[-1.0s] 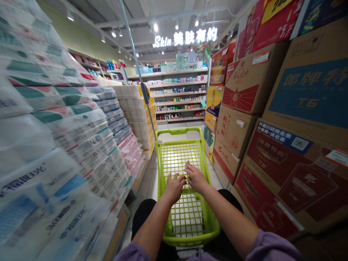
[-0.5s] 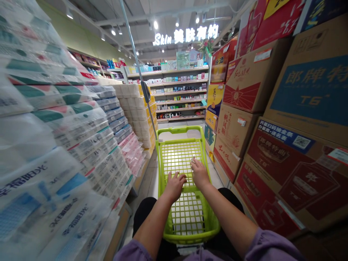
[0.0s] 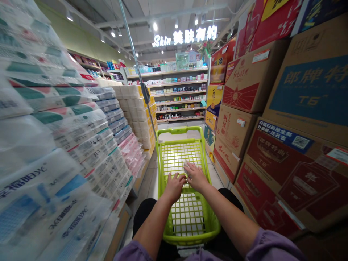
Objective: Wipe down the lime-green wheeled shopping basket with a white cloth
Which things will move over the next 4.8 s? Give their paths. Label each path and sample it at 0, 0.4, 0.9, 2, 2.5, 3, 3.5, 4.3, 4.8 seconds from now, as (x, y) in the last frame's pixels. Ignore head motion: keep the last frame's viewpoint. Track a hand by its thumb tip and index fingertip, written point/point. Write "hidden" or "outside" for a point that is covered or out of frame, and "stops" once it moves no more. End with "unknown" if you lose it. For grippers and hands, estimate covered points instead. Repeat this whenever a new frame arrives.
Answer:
white patterned cloth: (187, 166) (186, 170) (189, 166) (191, 165) (191, 166) (189, 170) (188, 167) (194, 165) (188, 168)
right hand: (188, 178)/(183, 168) (190, 177)/(181, 173) (189, 174)/(186, 164) (192, 172)/(186, 164) (193, 173)/(185, 167) (193, 177)/(184, 171) (193, 176)/(184, 169) (193, 177)/(190, 165) (190, 179)/(183, 169)

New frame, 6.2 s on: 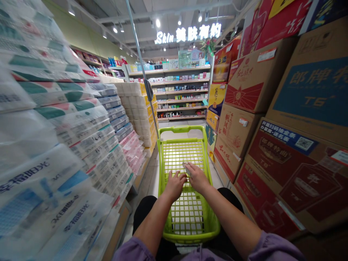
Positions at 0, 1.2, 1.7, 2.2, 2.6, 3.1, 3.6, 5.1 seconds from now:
white patterned cloth: (187, 167) (187, 169) (193, 162) (188, 168) (184, 171) (187, 168) (194, 162) (190, 161)
right hand: (192, 177)/(185, 166) (192, 176)/(183, 169) (196, 173)/(191, 163) (193, 176)/(185, 165) (191, 178)/(182, 171) (193, 175)/(183, 168) (197, 173)/(190, 163) (191, 162)/(188, 157)

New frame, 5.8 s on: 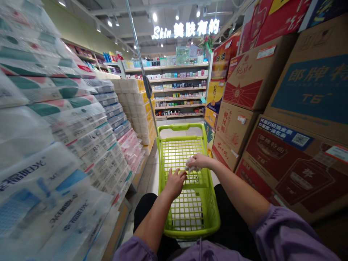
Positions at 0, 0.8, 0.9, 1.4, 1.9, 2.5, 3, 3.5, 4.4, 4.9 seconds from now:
white patterned cloth: (191, 164) (188, 160) (191, 165) (191, 156) (192, 164) (193, 161) (190, 164) (186, 163) (191, 171) (192, 164)
right hand: (190, 166)/(192, 166) (194, 153)/(190, 153) (196, 150)/(192, 150) (197, 139)/(193, 139) (195, 166)/(193, 158) (195, 155)/(190, 150) (195, 174)/(187, 165) (187, 178)/(183, 169) (192, 176)/(188, 171) (191, 163)/(189, 159)

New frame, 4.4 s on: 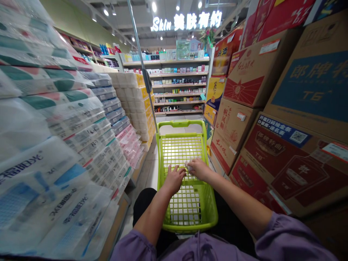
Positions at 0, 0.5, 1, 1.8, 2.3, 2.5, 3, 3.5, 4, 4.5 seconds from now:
white patterned cloth: (190, 167) (191, 160) (191, 160) (191, 162) (190, 161) (192, 163) (190, 163) (191, 160) (191, 152) (183, 155)
right hand: (190, 172)/(186, 167) (190, 159)/(187, 155) (188, 167)/(188, 157) (190, 167)/(184, 163) (190, 165)/(186, 160) (192, 170)/(186, 165) (193, 167)/(185, 164) (194, 165)/(186, 161) (191, 156)/(186, 151) (185, 159)/(179, 156)

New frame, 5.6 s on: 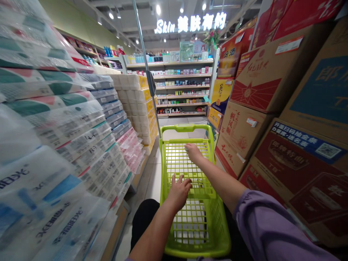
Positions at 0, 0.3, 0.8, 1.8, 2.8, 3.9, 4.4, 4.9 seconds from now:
lime-green wheeled shopping basket: (190, 184) (189, 184) (190, 183) (189, 185) (196, 188) (185, 186) (194, 190) (191, 187)
white patterned cloth: (188, 149) (185, 160) (197, 160) (196, 176) hidden hidden (195, 183) (197, 165)
left hand: (185, 190)/(191, 188) (186, 189)/(191, 188) (185, 190)/(191, 188) (184, 191)/(190, 189) (190, 196)/(193, 193) (192, 198)/(195, 194) (189, 197)/(192, 193) (186, 193)/(191, 191)
right hand: (188, 152)/(182, 151) (190, 161)/(183, 161) (198, 166)/(190, 164) (199, 181)/(191, 176) unknown

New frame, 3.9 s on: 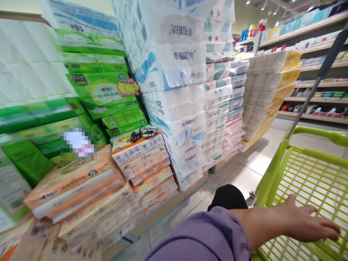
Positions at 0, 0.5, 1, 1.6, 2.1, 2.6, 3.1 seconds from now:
lime-green wheeled shopping basket: (315, 214) (340, 234) (333, 226) (332, 221) (336, 218) (332, 206) (341, 221)
left hand: (328, 239)/(335, 241) (321, 230)/(328, 234) (314, 221)/(328, 229) (312, 218)/(328, 227) (311, 216)/(329, 227) (307, 203)/(323, 214) (346, 249)/outside

